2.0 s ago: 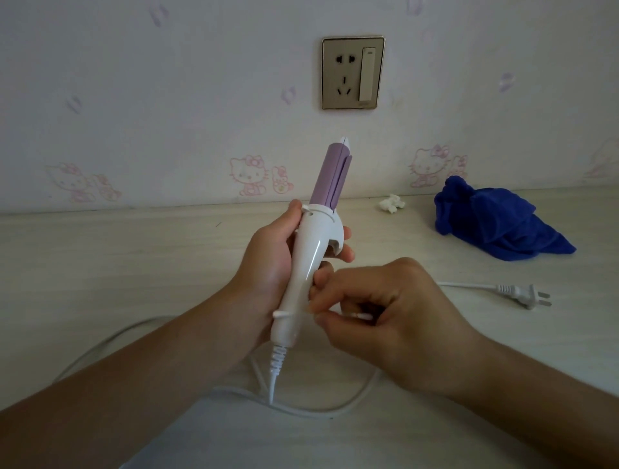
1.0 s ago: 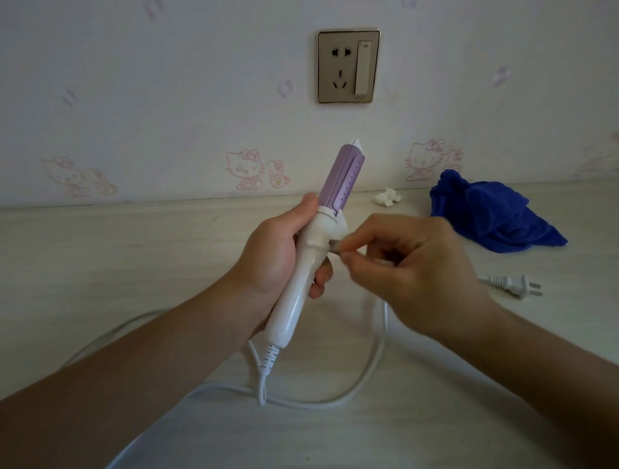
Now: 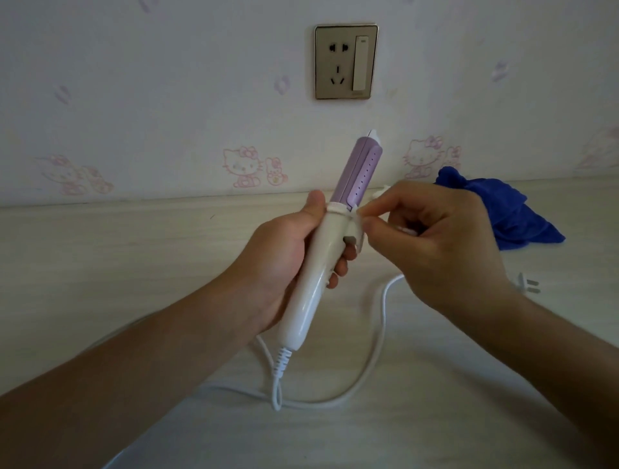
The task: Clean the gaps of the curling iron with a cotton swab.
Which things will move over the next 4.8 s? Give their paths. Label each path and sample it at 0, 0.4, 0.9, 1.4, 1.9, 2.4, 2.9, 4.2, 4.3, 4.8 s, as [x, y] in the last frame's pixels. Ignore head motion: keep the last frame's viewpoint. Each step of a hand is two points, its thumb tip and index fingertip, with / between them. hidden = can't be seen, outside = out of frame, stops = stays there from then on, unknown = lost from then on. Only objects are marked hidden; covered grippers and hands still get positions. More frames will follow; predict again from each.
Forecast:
white and purple curling iron: [329, 238] [317, 240] [310, 230] [313, 229] [319, 230] [332, 237] [328, 256] [322, 257] stops
cotton swab: [363, 219] [353, 234] [341, 247] [335, 255] [347, 242] [359, 223] [379, 208] [370, 216] [387, 200] [387, 202]
left hand: [321, 189]/[359, 233] [320, 187]/[342, 235] [310, 181]/[339, 232] [319, 183]/[341, 222] [314, 186]/[348, 233] [329, 194]/[358, 254] [354, 249]/[353, 270] [346, 246]/[346, 272] stops
right hand: [364, 216]/[358, 223] [358, 229]/[354, 236] [347, 245]/[340, 252] [338, 254]/[329, 259] [345, 245]/[341, 252] [362, 222]/[355, 224] [378, 214]/[375, 216] [375, 218]/[371, 219] [388, 206]/[386, 207] [391, 206]/[388, 208]

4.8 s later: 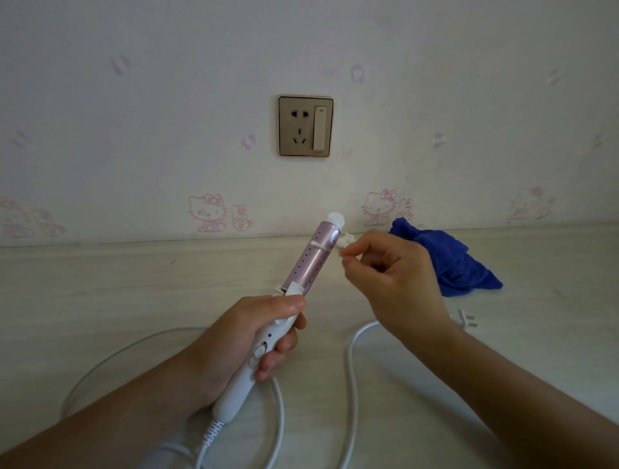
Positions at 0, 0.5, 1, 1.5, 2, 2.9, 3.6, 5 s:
white and purple curling iron: [280, 314] [280, 313] [279, 312] [283, 314] [266, 308] [272, 316] [276, 319] [270, 311]
cotton swab: [342, 255] [323, 278] [340, 259] [359, 240] [324, 282] [334, 262] [336, 264] [315, 286]
left hand: [305, 304]/[306, 329] [303, 304]/[306, 329] [293, 295]/[304, 327] [293, 300]/[307, 330] [298, 300]/[283, 326] [304, 312]/[282, 340] [304, 326]/[310, 323] [265, 275]/[306, 303]
right hand: [347, 259]/[343, 261] [329, 281]/[324, 284] [344, 264]/[341, 267] [363, 242]/[359, 244] [327, 283]/[323, 287] [338, 264]/[334, 269] [339, 268]/[334, 271] [319, 286]/[314, 291]

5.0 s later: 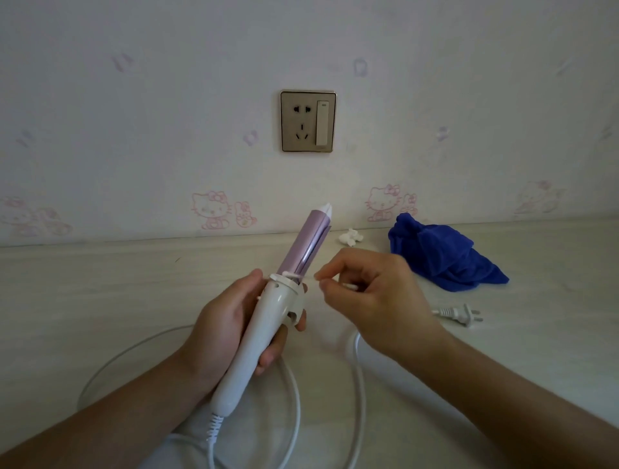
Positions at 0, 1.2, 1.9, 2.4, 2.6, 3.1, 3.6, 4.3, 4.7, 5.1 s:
white and purple curling iron: [275, 307] [275, 306] [275, 311] stops
cotton swab: [319, 281] [335, 256] [334, 260] [355, 241] [343, 252] [346, 253] [343, 255] [361, 239] [334, 264] [352, 247]
left hand: [269, 271]/[310, 298] [275, 275]/[318, 293] [286, 286]/[307, 299] [299, 301]/[306, 303] [303, 305]/[306, 299] [281, 293]/[311, 310] [295, 299]/[303, 293] [300, 308]/[307, 286] [287, 300]/[316, 297] [294, 309]/[313, 288]
right hand: [323, 281]/[318, 286] [341, 258]/[337, 263] [339, 264]/[335, 270] [359, 245]/[354, 249] [351, 256]/[345, 261] [351, 258]/[346, 262] [348, 261]/[343, 265] [366, 242]/[362, 245] [340, 267]/[331, 268] [356, 253]/[352, 256]

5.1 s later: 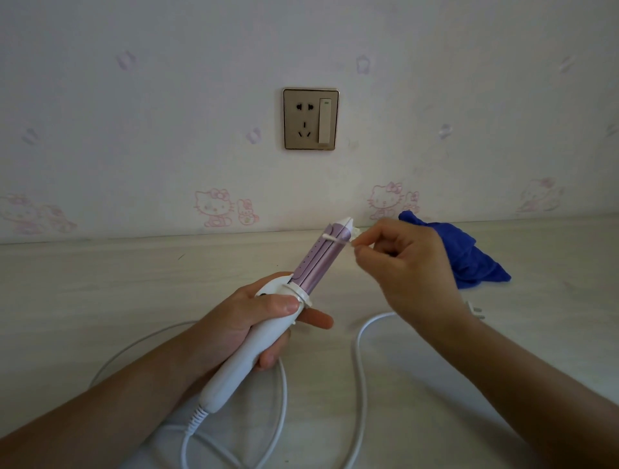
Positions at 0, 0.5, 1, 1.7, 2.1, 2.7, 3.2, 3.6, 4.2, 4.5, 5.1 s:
white and purple curling iron: [279, 312] [279, 309] [279, 299] [279, 297] [282, 296] [281, 297] [278, 296] [276, 278] [272, 280] [287, 282] [277, 265]
cotton swab: [354, 245] [337, 260] [344, 252] [330, 262] [361, 231] [360, 234] [334, 259] [351, 246] [350, 243] [355, 237] [368, 230]
left hand: [296, 305]/[316, 286] [279, 267]/[316, 288] [289, 272]/[303, 291] [302, 290]/[299, 293] [304, 293]/[302, 290] [308, 301]/[308, 286] [295, 276]/[302, 287] [305, 285]/[306, 263] [306, 304]/[291, 262] [310, 315]/[304, 260] [299, 267]/[283, 291]
right hand: [359, 251]/[354, 253] [342, 264]/[336, 268] [348, 258]/[344, 262] [334, 265]/[330, 272] [364, 238]/[362, 242] [363, 240]/[361, 244] [339, 261]/[336, 267] [350, 252]/[348, 258] [353, 243]/[350, 248] [360, 239]/[355, 243] [372, 231]/[369, 233]

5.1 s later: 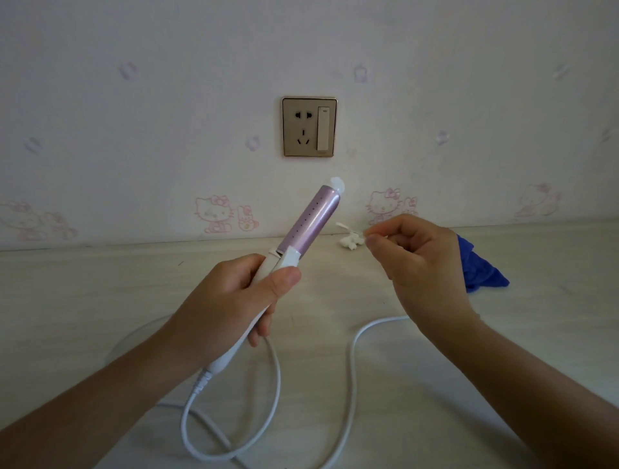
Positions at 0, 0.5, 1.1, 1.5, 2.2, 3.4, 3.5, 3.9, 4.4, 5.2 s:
white and purple curling iron: [276, 272] [291, 297] [292, 303] [295, 300] [297, 281] [292, 276] [293, 277] [298, 284] [297, 280] [296, 279]
cotton swab: [366, 237] [361, 238] [350, 253] [326, 280] [328, 270] [331, 266] [331, 260] [372, 228] [348, 249] [360, 237]
left hand: [297, 274]/[282, 297] [291, 296]/[312, 311] [286, 287]/[310, 314] [291, 293]/[310, 311] [305, 285]/[304, 306] [300, 283]/[294, 301] [302, 285]/[296, 302] [309, 292]/[309, 313] [308, 288]/[302, 307] [307, 285]/[298, 307]
right hand: [370, 237]/[366, 239] [366, 240]/[362, 242] [357, 257]/[353, 262] [331, 282]/[324, 285] [331, 271]/[326, 275] [335, 268]/[332, 271] [334, 264]/[331, 265] [366, 232]/[362, 239] [345, 252]/[342, 257] [362, 238]/[357, 247]

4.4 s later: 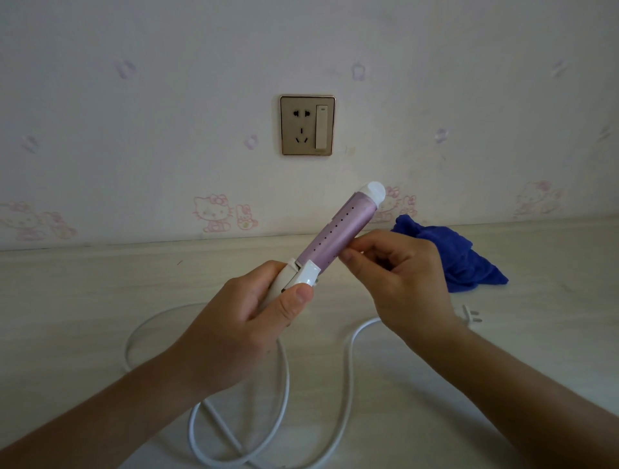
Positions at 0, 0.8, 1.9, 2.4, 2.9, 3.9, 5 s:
white and purple curling iron: [295, 278] [294, 276] [292, 284] [289, 274] [289, 281] [284, 274] [255, 255]
cotton swab: [346, 247] [358, 235] [359, 233] [318, 276] [345, 246] [326, 267] [343, 245]
left hand: [306, 286]/[300, 305] [304, 283]/[296, 305] [300, 285]/[292, 313] [296, 273]/[290, 297] [296, 278]/[289, 307] [290, 268]/[288, 292] [236, 226]/[286, 259]
right hand: [343, 250]/[340, 255] [360, 236]/[355, 245] [363, 236]/[357, 244] [323, 277]/[318, 283] [350, 250]/[347, 260] [334, 267]/[330, 276] [348, 246]/[343, 255]

